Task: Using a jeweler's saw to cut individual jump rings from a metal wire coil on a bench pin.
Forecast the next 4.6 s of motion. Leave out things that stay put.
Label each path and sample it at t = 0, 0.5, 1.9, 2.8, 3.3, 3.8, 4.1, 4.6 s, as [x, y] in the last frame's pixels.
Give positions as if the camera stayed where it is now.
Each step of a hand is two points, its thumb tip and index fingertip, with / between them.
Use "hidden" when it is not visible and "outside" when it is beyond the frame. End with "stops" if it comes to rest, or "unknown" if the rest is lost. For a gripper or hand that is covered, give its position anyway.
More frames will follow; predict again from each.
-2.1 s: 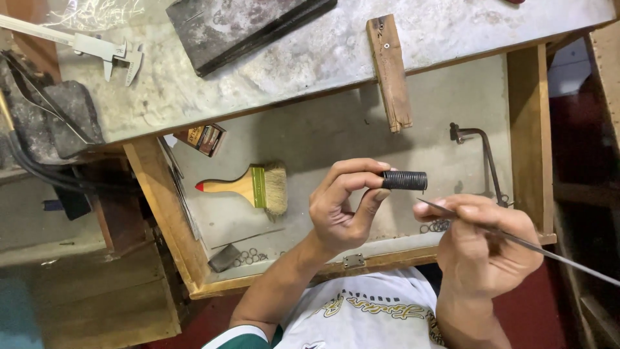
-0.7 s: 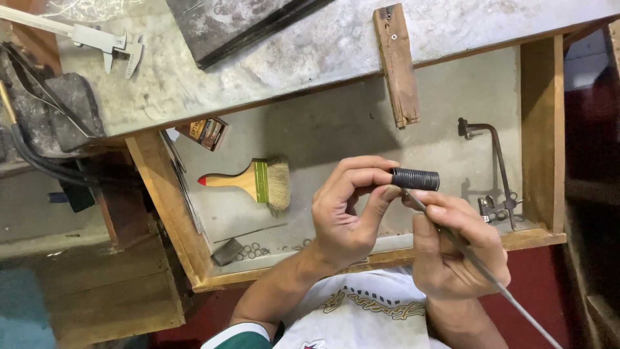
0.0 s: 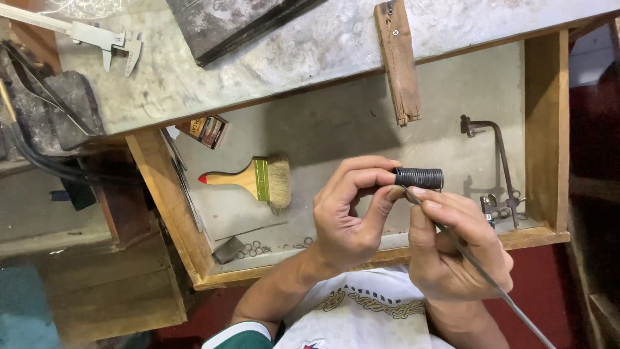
dark wire coil: [418, 178] [419, 176] [421, 176] [420, 176] [421, 176] [418, 177] [418, 171] [419, 199]
thin metal needle file: [480, 268] [480, 267] [483, 267] [487, 264] [488, 263] [489, 263] [505, 263] [472, 257]
right hand: [420, 204]/[432, 206] [420, 203]/[431, 204] [420, 201]/[432, 204] [423, 204]/[433, 205] [423, 202]/[434, 205] [420, 202]/[430, 203] [418, 196]/[429, 197] [415, 219]/[440, 201]

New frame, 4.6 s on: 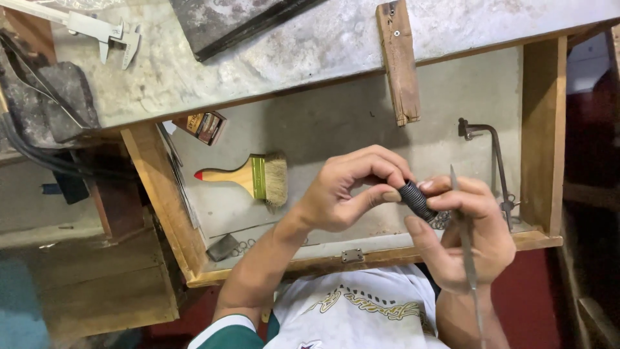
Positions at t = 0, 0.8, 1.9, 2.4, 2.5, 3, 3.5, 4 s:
dark wire coil: [418, 201] [410, 217] [409, 202] [376, 178] [374, 176] [381, 172] [424, 175] [411, 181]
thin metal needle file: [469, 260] [445, 269] [445, 259] [472, 148] [478, 125] [507, 5] stops
left hand: [395, 191]/[399, 190] [392, 203]/[402, 205] [397, 190]/[403, 190] [360, 172]/[364, 174] [357, 172]/[361, 172] [363, 167]/[366, 168] [334, 61]/[328, 58] [404, 188]/[400, 170]
right hand: [414, 220]/[438, 203] [393, 228]/[422, 224] [400, 215]/[426, 203] outside unknown

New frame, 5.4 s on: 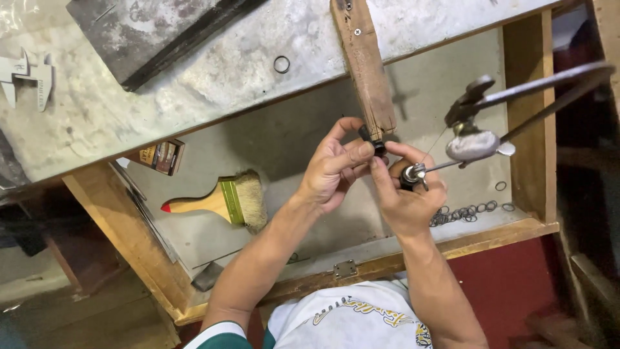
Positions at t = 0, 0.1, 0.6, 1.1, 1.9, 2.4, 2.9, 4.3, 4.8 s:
jeweler's saw: [518, 121] [512, 135] [525, 131] [527, 141] [516, 138] [430, 125] [422, 123] [391, 152] [388, 149]
right hand: [374, 157]/[388, 145] [374, 157]/[388, 145] [378, 152]/[394, 144] [376, 151]/[392, 143] [378, 152]/[396, 139] [410, 181]/[406, 157] [403, 172]/[399, 150] [391, 210]/[396, 186] [393, 217]/[401, 187]

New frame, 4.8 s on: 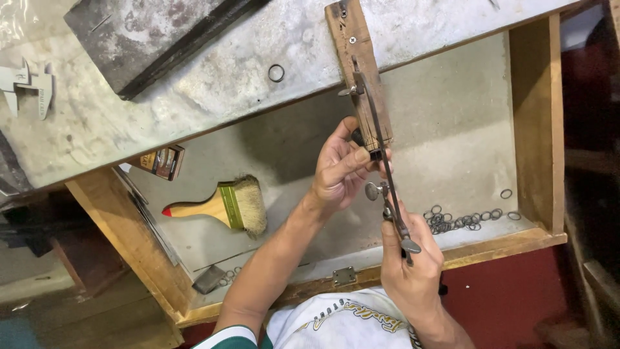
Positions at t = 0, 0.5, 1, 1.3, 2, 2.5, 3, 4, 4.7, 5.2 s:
jeweler's saw: [384, 158] [382, 156] [386, 172] [380, 149] [381, 145] [383, 164] [388, 175] [383, 174] stops
right hand: [388, 228]/[396, 198] [385, 224]/[395, 195] [389, 235]/[398, 205] [382, 215]/[383, 192] [383, 217]/[390, 188] [386, 223]/[391, 196] [388, 239]/[396, 209] [388, 238]/[397, 208] [388, 234]/[397, 205] [386, 232]/[397, 207]

